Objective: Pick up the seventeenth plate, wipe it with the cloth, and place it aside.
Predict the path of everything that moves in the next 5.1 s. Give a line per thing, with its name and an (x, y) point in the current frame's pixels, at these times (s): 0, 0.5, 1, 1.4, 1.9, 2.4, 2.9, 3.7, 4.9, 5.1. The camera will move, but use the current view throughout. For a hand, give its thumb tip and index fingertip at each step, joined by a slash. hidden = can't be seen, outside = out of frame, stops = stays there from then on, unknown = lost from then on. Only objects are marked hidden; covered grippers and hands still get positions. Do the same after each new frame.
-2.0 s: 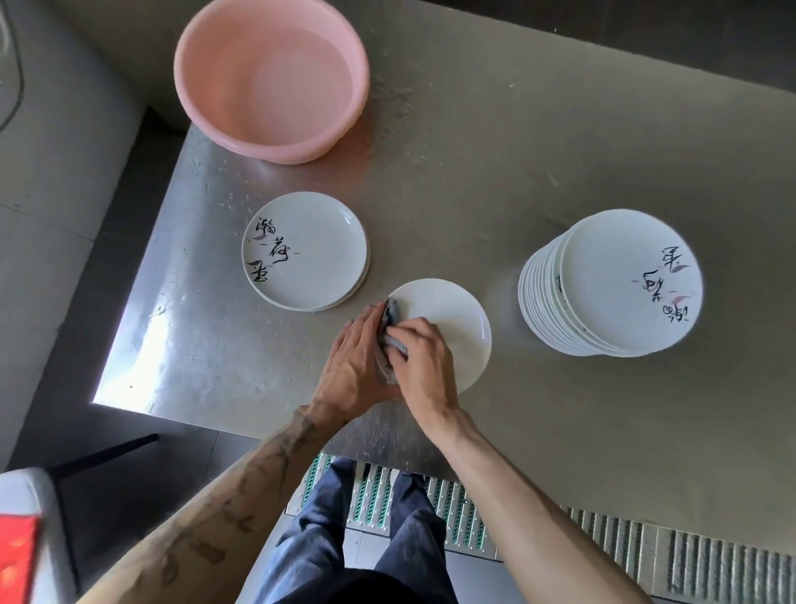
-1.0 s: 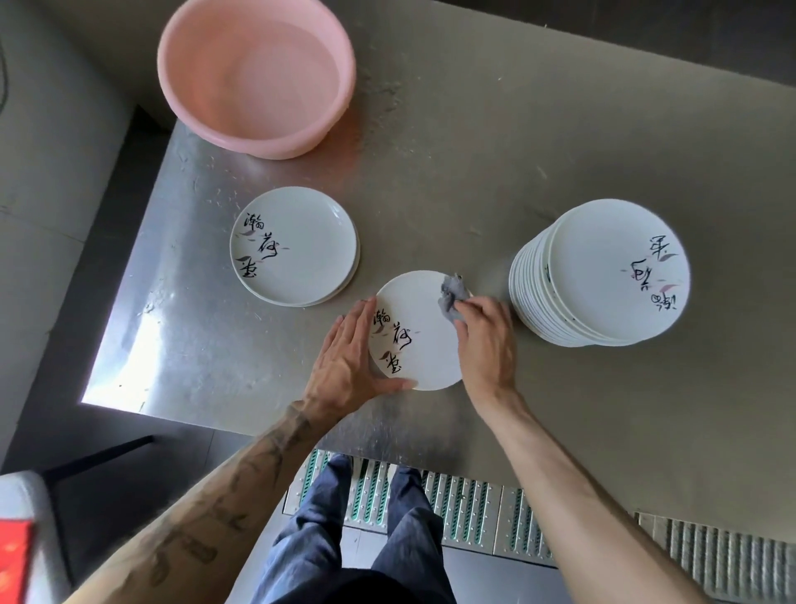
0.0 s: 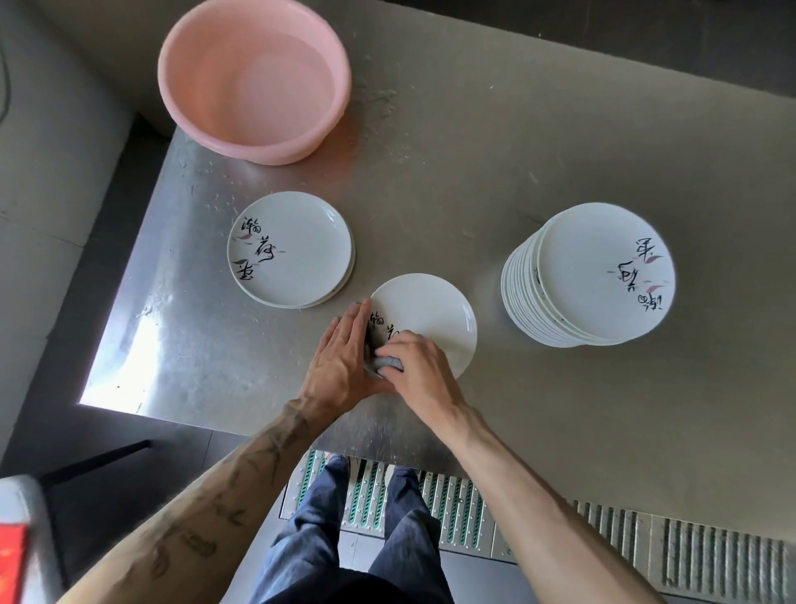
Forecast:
white plate with black calligraphy: (420, 329) (421, 330) (418, 333) (419, 332) (422, 331) (421, 330) (423, 332) (427, 331) (457, 346) (455, 349)
gray cloth: (383, 361) (381, 358) (436, 310) (446, 303) (436, 360) (403, 358) (451, 304) (447, 367) (434, 290) (494, 267)
left hand: (403, 386)/(362, 305) (407, 386)/(363, 302) (409, 387)/(363, 300) (409, 387)/(364, 300) (414, 387)/(363, 303) (411, 390)/(364, 304) (413, 388)/(365, 303) (417, 390)/(368, 301) (426, 333)/(445, 347) (411, 333)/(437, 339)
right hand: (382, 370)/(374, 355) (391, 371)/(382, 363) (446, 331)/(440, 321) (451, 327)/(452, 308) (429, 372)/(433, 357) (410, 374)/(403, 360) (468, 326)/(459, 310) (446, 377)/(446, 363) (464, 317)/(458, 291) (509, 296)/(505, 269)

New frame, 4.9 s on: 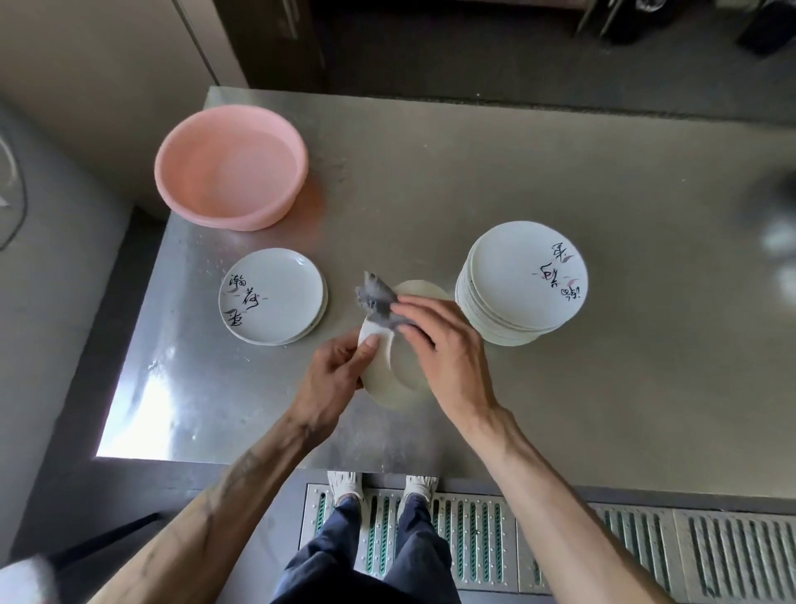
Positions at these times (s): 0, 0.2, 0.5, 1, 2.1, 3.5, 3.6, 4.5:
white plate with black calligraphy: (404, 345) (402, 346) (404, 350) (407, 328) (391, 327) (375, 295) stops
gray cloth: (378, 303) (422, 278) (394, 278) (429, 266) (421, 282) (366, 315) (384, 312) (431, 297)
left hand: (377, 337)/(396, 347) (365, 338)/(388, 342) (362, 340)/(389, 341) (361, 324)/(389, 325) (337, 327)/(366, 319) (322, 310)/(348, 302) (320, 308)/(345, 299) (318, 306)/(339, 288)
right hand: (405, 321)/(397, 301) (437, 298)/(431, 279) (420, 299)/(408, 277) (444, 291)/(438, 262) (443, 306)/(436, 282) (379, 348)/(377, 324) (395, 346)/(397, 321) (435, 313)/(433, 288)

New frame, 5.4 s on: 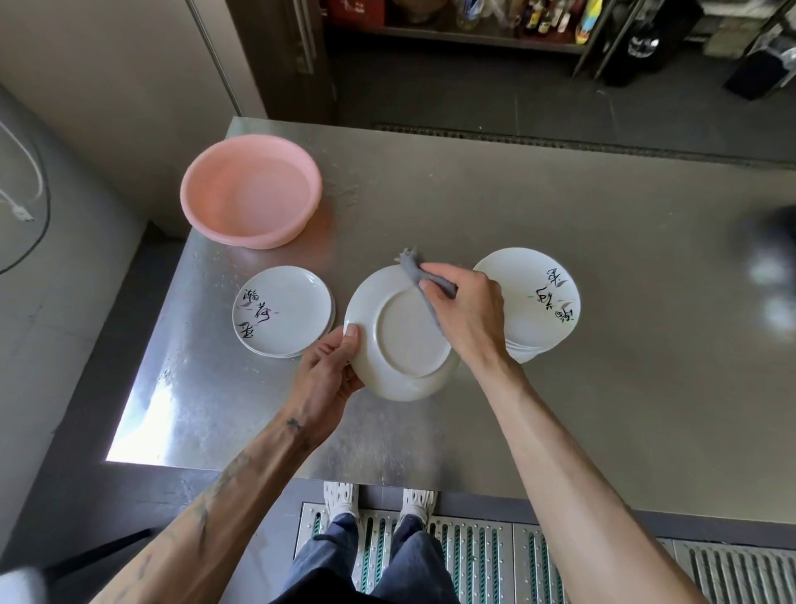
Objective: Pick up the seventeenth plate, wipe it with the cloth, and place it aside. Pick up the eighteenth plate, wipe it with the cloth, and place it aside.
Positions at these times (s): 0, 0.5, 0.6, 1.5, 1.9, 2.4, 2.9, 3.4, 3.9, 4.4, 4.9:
white plate with black calligraphy: (402, 333) (413, 314) (432, 312) (526, 293) (521, 297) (528, 296) stops
white plate with black calligraphy: (282, 310) (282, 310) (282, 310) (282, 310) (282, 310) (282, 310) (286, 310) (288, 312) (302, 309) (394, 366) (395, 366)
gray cloth: (423, 275) (474, 293) (486, 289) (597, 298) (588, 312) (489, 304) (336, 295) (324, 298) (342, 293) (436, 358) (423, 344)
left hand: (357, 326)/(380, 333) (380, 317)/(397, 338) (400, 318)/(407, 344) (503, 325)/(492, 276) (492, 336)/(488, 280) (433, 327)/(426, 298) (247, 326)/(239, 305) (246, 326)/(245, 310) (268, 323)/(259, 312) (365, 377)/(352, 355) (382, 405)/(348, 343)
right hand: (427, 281)/(420, 265) (467, 261)/(471, 283) (473, 257)/(477, 276) (585, 314)/(593, 314) (583, 321)/(583, 316) (493, 308)/(495, 288) (338, 298)/(332, 287) (327, 303)/(319, 295) (347, 300)/(338, 289) (436, 367)/(429, 352) (422, 349)/(419, 347)

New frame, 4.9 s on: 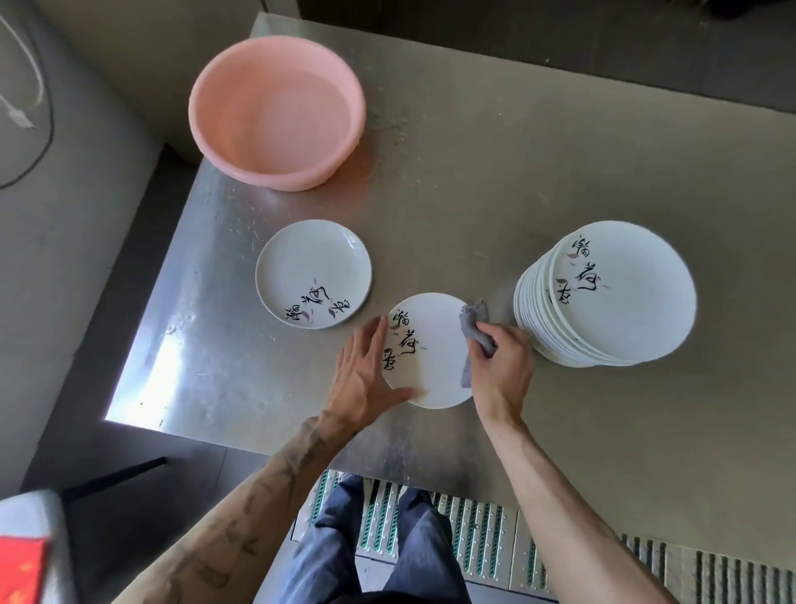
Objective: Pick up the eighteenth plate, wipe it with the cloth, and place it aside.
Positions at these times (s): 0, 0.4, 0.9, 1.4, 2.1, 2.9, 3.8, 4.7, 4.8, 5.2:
gray cloth: (475, 334) (450, 322) (405, 321) (447, 308) (399, 355) (405, 367) (401, 373) (435, 366) (442, 364) (465, 323)
right hand: (473, 339)/(469, 337) (452, 335)/(451, 314) (414, 335)/(411, 314) (455, 330)/(451, 308) (402, 361)/(393, 344) (417, 366)/(400, 353) (421, 384)/(408, 370) (456, 384)/(447, 365) (462, 385)/(454, 364) (481, 351)/(475, 332)

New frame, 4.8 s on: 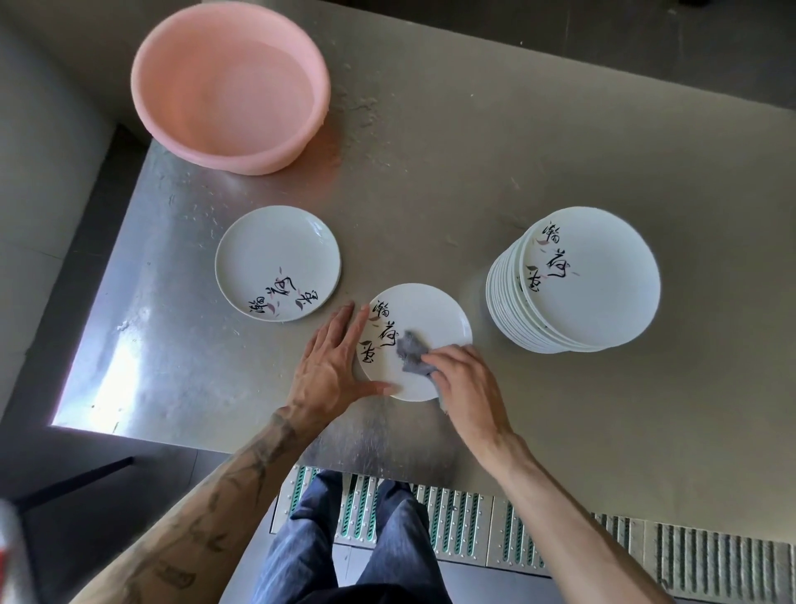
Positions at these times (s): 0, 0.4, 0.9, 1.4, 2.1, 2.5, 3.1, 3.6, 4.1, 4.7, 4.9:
white plate with black calligraphy: (415, 341) (412, 344) (414, 343) (415, 343) (419, 347) (425, 337) (431, 357) (420, 335) (430, 344) (429, 315) (426, 313)
gray cloth: (414, 355) (437, 312) (436, 314) (436, 289) (464, 354) (497, 345) (445, 268) (504, 293) (421, 275) (383, 305) (422, 285)
left hand: (399, 389)/(360, 302) (396, 392)/(363, 302) (397, 391)/(361, 302) (397, 393)/(363, 304) (398, 400)/(408, 344) (407, 372)/(413, 353) (395, 347)/(416, 355) (362, 329)/(390, 345) (376, 328)/(407, 341) (372, 315)/(401, 320) (368, 308)/(400, 318)
right hand: (434, 375)/(426, 354) (453, 340)/(448, 321) (458, 332)/(448, 320) (461, 315)/(453, 297) (468, 369)/(466, 353) (497, 352)/(505, 338) (472, 291)/(462, 259) (515, 302)/(502, 288) (460, 309)/(449, 271) (422, 348)/(405, 312) (451, 330)/(438, 294)

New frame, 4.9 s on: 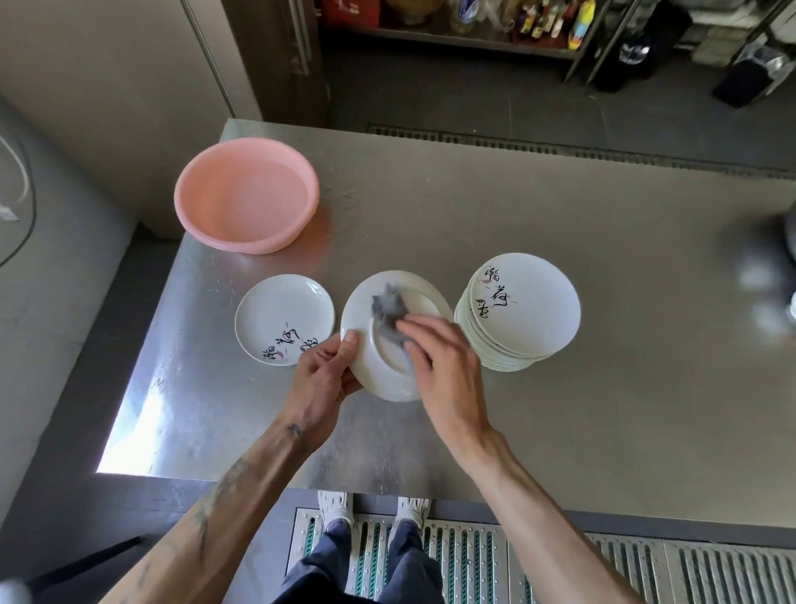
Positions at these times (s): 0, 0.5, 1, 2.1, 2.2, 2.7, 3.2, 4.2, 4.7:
white plate with black calligraphy: (397, 335) (398, 337) (383, 316) (379, 300) (375, 301) (373, 306) (375, 313) (395, 330) (409, 332)
gray cloth: (391, 314) (451, 309) (382, 334) (369, 326) (407, 319) (412, 304) (435, 311) (432, 278) (457, 313)
left hand: (354, 334)/(379, 341) (357, 339)/(381, 346) (339, 322)/(365, 324) (335, 315)/(359, 314) (329, 316)/(352, 309) (326, 320)/(352, 312) (328, 322)/(352, 316) (352, 332)/(377, 338) (377, 340)/(390, 360)
right hand: (414, 344)/(402, 319) (459, 318)/(454, 298) (407, 362)/(396, 340) (384, 364)/(379, 341) (418, 353)/(417, 329) (428, 336)/(422, 313) (445, 329)/(437, 306) (441, 289)/(431, 270) (464, 304)/(462, 310)

